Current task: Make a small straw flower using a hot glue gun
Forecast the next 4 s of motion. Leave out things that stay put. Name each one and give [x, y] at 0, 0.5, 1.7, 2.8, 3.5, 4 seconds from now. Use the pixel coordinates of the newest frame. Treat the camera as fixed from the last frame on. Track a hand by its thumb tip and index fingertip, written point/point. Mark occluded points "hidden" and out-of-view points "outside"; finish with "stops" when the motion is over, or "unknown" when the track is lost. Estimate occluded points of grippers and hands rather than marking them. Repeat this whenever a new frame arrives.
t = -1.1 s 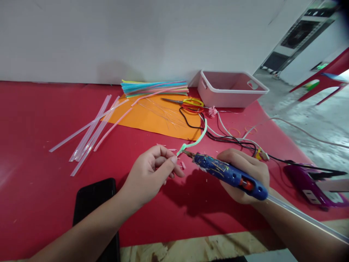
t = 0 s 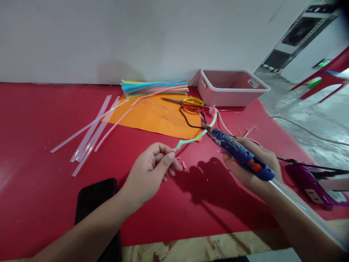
blue hot glue gun: [240, 154] [235, 178] [236, 184] stops
green pipe cleaner on a thin stem: [181, 143] [177, 139] [182, 150] [194, 168] [200, 183] [197, 173]
left hand: [176, 153]/[172, 159] [169, 146]/[166, 149] [177, 156]/[175, 162] [183, 174]/[184, 182] [188, 188]/[191, 198] [182, 176]/[185, 187]
right hand: [228, 157]/[226, 150] [246, 172]/[228, 169] [195, 154]/[190, 158] [198, 159]/[193, 164] [200, 165]/[197, 171] [207, 169]/[202, 174]

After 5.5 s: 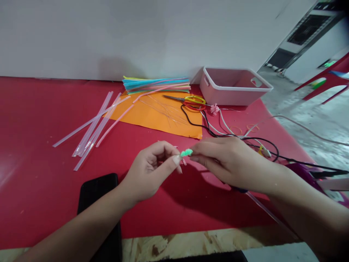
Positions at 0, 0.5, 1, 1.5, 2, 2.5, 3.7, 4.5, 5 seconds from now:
green pipe cleaner on a thin stem: [187, 153] [190, 157] [187, 155] [193, 168] [181, 151] [188, 158] [182, 151] [186, 160] [186, 156]
left hand: [180, 157]/[178, 164] [183, 162]/[180, 171] [179, 160]/[178, 167] [189, 171]/[180, 179] [176, 153]/[171, 161] [181, 160]/[177, 170] [176, 156]/[175, 162] [177, 165]/[180, 170] [178, 162]/[181, 166]
right hand: [197, 155]/[193, 162] [199, 147]/[197, 151] [199, 163]/[198, 169] [195, 158]/[190, 160] [190, 166]/[191, 172] [188, 152]/[187, 158] [190, 155]/[187, 161] [192, 163]/[191, 168] [192, 150]/[193, 153]

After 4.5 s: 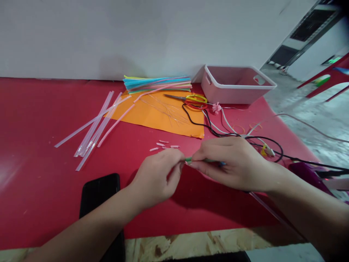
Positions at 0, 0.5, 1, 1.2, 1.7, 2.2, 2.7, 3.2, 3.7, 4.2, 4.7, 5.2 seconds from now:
green pipe cleaner on a thin stem: [189, 159] [189, 156] [191, 158] [183, 150] [191, 163] [185, 155] [194, 164] [184, 153] [183, 146] [187, 156] [191, 158] [195, 171]
left hand: [179, 165]/[182, 170] [181, 162]/[183, 165] [184, 164]/[184, 177] [179, 156]/[180, 168] [179, 168]/[180, 174] [178, 160]/[181, 165] [185, 168]/[184, 178] [180, 155]/[182, 162] [180, 152]/[177, 159] [180, 164]/[180, 170] [186, 166]/[184, 173] [183, 178]/[182, 187]
right hand: [194, 163]/[194, 168] [194, 149]/[195, 153] [195, 147]/[196, 150] [195, 150]/[195, 153] [196, 156]/[193, 161] [197, 161]/[194, 167] [196, 154]/[198, 160] [192, 166]/[192, 170] [195, 150]/[191, 151] [193, 170]/[190, 172] [192, 158]/[190, 161] [198, 163]/[195, 168]

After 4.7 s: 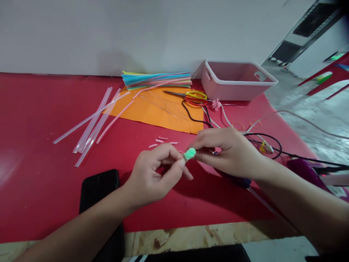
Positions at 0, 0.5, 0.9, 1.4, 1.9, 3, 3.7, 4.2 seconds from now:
green pipe cleaner on a thin stem: [190, 154] [193, 167] [186, 150] [204, 179] [186, 152] [183, 142] [187, 160] [188, 152]
left hand: [184, 162]/[182, 169] [182, 173]/[180, 183] [178, 162]/[178, 168] [190, 184]/[189, 196] [176, 159]/[177, 165] [178, 147]/[177, 152] [179, 164]/[180, 171] [177, 161]/[179, 166]
right hand: [191, 154]/[188, 157] [196, 158]/[193, 164] [191, 156]/[189, 162] [199, 165]/[196, 171] [193, 166]/[190, 173] [191, 158]/[187, 158] [195, 161]/[191, 164] [191, 160]/[190, 166]

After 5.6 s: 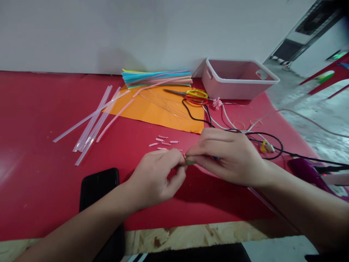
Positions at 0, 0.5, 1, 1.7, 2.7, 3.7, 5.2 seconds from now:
green pipe cleaner on a thin stem: [187, 160] [185, 147] [185, 157] [187, 149] [189, 146] [186, 152] [184, 156]
left hand: [180, 168]/[180, 176] [176, 156]/[175, 161] [179, 163]/[178, 171] [176, 159]/[177, 165] [189, 157]/[185, 156] [192, 158]/[182, 153] [187, 153]/[183, 154]
right hand: [192, 157]/[188, 161] [186, 161]/[185, 165] [189, 156]/[187, 160] [190, 165]/[187, 167] [190, 144]/[191, 145] [192, 153]/[192, 158] [193, 152]/[194, 156]

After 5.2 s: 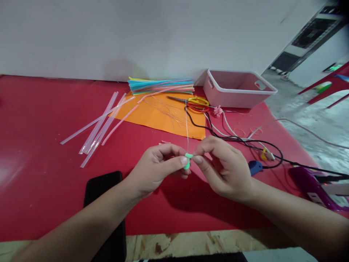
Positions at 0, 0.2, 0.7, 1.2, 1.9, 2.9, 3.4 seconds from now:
green pipe cleaner on a thin stem: [188, 161] [189, 162] [185, 148] [185, 149] [193, 161] [185, 155] [186, 167]
left hand: [191, 159]/[187, 159] [192, 161]/[188, 160] [184, 155]/[180, 156] [189, 158]/[185, 156] [200, 167]/[188, 170] [191, 154]/[183, 164] [192, 163]/[185, 178]
right hand: [196, 157]/[197, 161] [195, 154]/[196, 158] [189, 155]/[188, 150] [191, 153]/[188, 156] [192, 155]/[193, 161] [187, 155]/[184, 156] [190, 162]/[190, 169]

